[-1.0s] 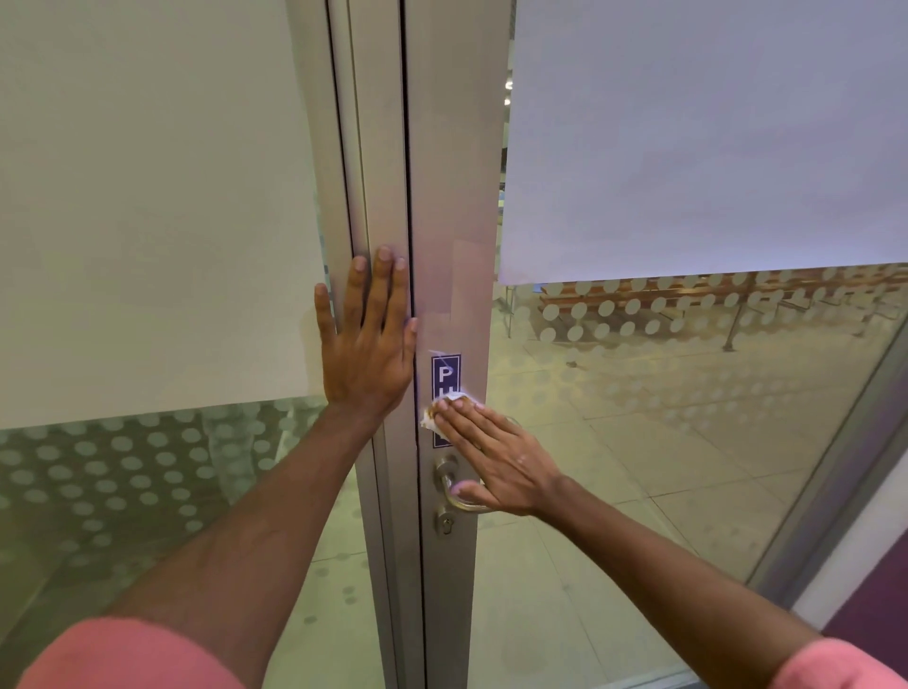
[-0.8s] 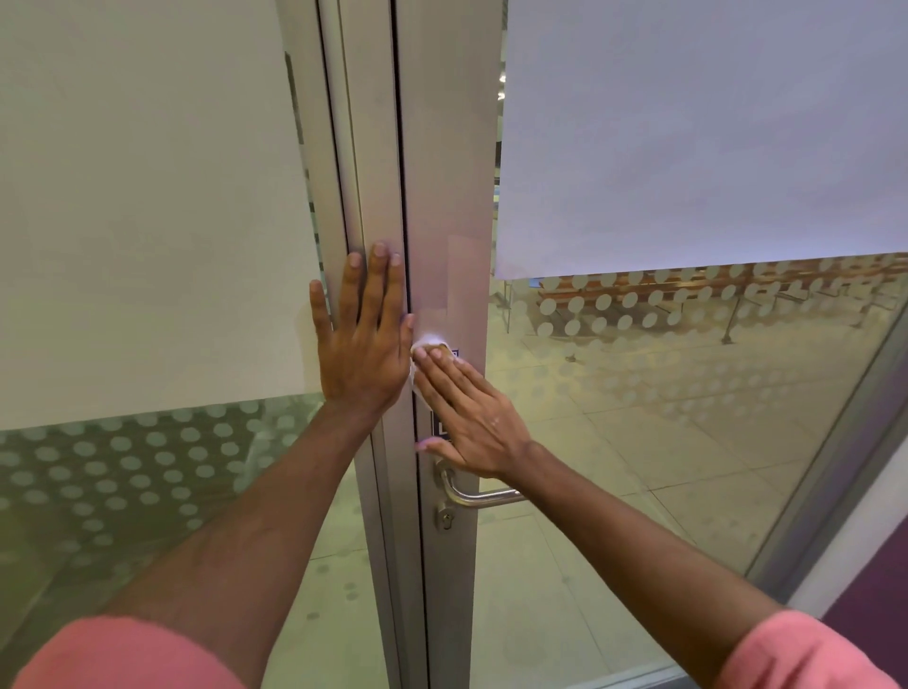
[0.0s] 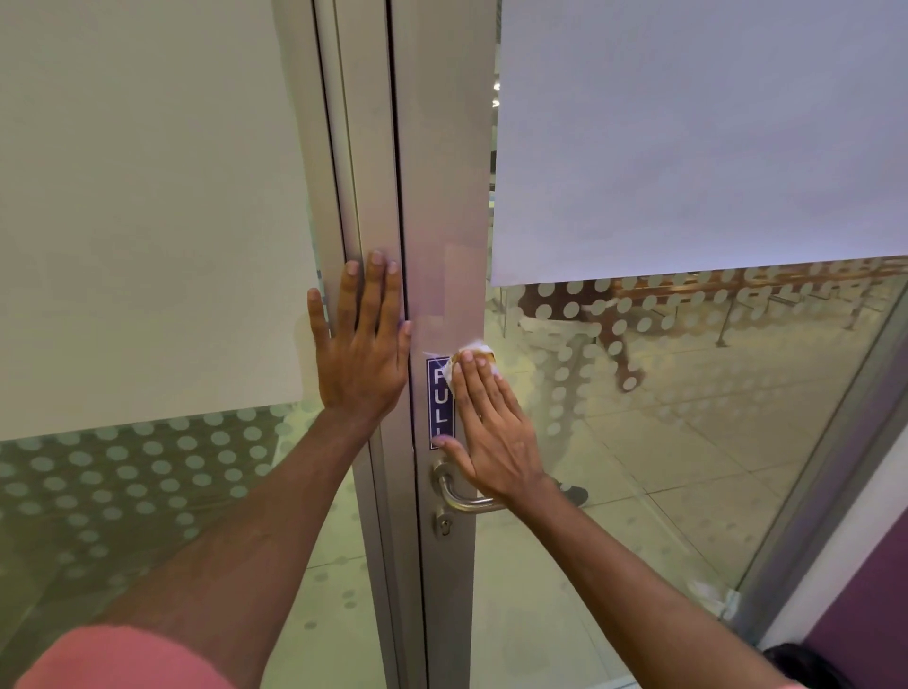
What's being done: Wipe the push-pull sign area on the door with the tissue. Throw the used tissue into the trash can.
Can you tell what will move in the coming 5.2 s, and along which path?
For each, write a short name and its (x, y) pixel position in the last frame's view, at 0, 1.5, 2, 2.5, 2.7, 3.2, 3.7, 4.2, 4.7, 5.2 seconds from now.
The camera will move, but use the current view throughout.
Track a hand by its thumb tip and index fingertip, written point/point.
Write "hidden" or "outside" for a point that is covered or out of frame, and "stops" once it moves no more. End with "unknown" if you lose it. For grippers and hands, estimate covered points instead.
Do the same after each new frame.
white tissue with yellow and purple marks: (471, 361) (450, 389) (434, 372) (440, 441) (437, 376) (519, 409) outside outside outside outside
left hand: (401, 316)/(383, 265) (403, 319)/(383, 265) (403, 319)/(385, 265) (402, 320)/(384, 267) (404, 319)/(386, 266) (424, 434)/(404, 394) outside outside outside outside
right hand: (435, 424)/(465, 361) (453, 442)/(445, 373) (442, 425)/(422, 375) (485, 432)/(436, 432) (482, 384)/(434, 370) (528, 468)/(518, 398) outside/(586, 684) outside outside outside

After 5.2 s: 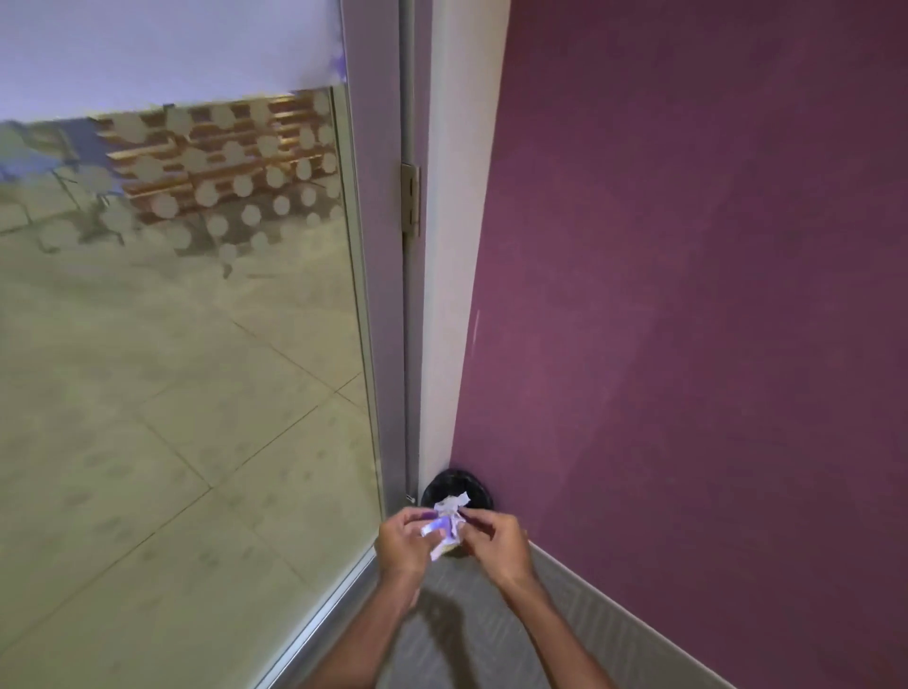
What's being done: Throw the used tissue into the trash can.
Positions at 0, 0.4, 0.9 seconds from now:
white tissue with yellow and purple marks: (444, 531) (458, 467) (484, 422)
left hand: (442, 539)/(438, 520) (444, 472)/(459, 470) (448, 440)/(442, 442)
right hand: (464, 530)/(463, 513) (464, 477)/(448, 468) (485, 417)/(481, 421)

